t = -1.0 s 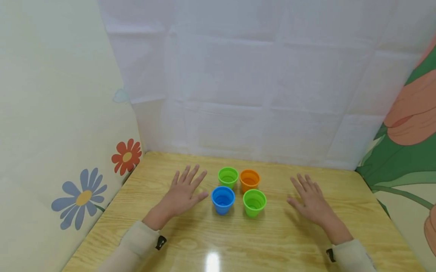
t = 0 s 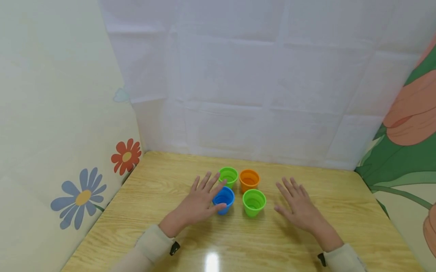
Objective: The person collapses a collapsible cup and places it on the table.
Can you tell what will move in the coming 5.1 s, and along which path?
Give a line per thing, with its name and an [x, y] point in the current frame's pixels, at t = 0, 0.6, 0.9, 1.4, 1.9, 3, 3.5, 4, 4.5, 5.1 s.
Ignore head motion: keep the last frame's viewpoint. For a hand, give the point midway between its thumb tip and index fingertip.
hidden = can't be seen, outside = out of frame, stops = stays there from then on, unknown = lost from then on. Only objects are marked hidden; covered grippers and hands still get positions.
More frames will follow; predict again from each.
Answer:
green collapsible cup: [254, 202] [254, 202] [254, 202] [254, 202] [254, 202] [252, 209] [252, 214] stops

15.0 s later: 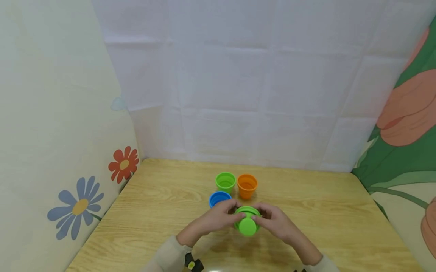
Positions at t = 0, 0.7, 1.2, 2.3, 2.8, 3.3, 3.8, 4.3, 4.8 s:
green collapsible cup: [247, 221] [249, 215] [248, 212] [247, 215] [248, 214] [249, 212] [250, 213] [249, 211] [250, 217]
left hand: [231, 212] [231, 207] [230, 204] [232, 206] [231, 205] [231, 201] [230, 204] [230, 203] [232, 209]
right hand: [235, 212] [237, 205] [238, 203] [239, 203] [240, 203] [240, 201] [240, 201] [241, 202] [239, 205]

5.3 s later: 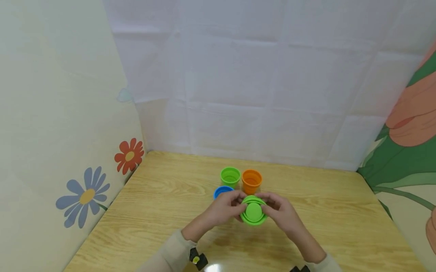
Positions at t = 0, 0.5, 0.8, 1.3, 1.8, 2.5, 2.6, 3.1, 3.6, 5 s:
green collapsible cup: [253, 211] [254, 209] [256, 209] [261, 210] [268, 205] [276, 207] [276, 208] [276, 213] [277, 214] [283, 207]
left hand: [235, 203] [235, 201] [237, 201] [242, 202] [250, 202] [257, 211] [258, 212] [258, 219] [257, 221] [261, 200]
right hand: [243, 199] [243, 197] [245, 197] [252, 199] [261, 197] [266, 198] [265, 198] [263, 202] [264, 204] [273, 197]

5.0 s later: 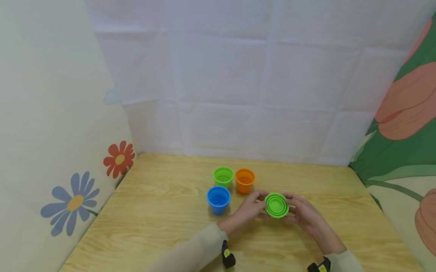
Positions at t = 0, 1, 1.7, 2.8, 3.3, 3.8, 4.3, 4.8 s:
green collapsible cup: [276, 206] [285, 205] stops
left hand: [255, 199] [263, 199] [263, 198] [240, 203] [216, 201] [205, 205] [201, 204] [201, 205]
right hand: [266, 195] [274, 196] [280, 193] [262, 191] [244, 193] [230, 196] [220, 198] [213, 205]

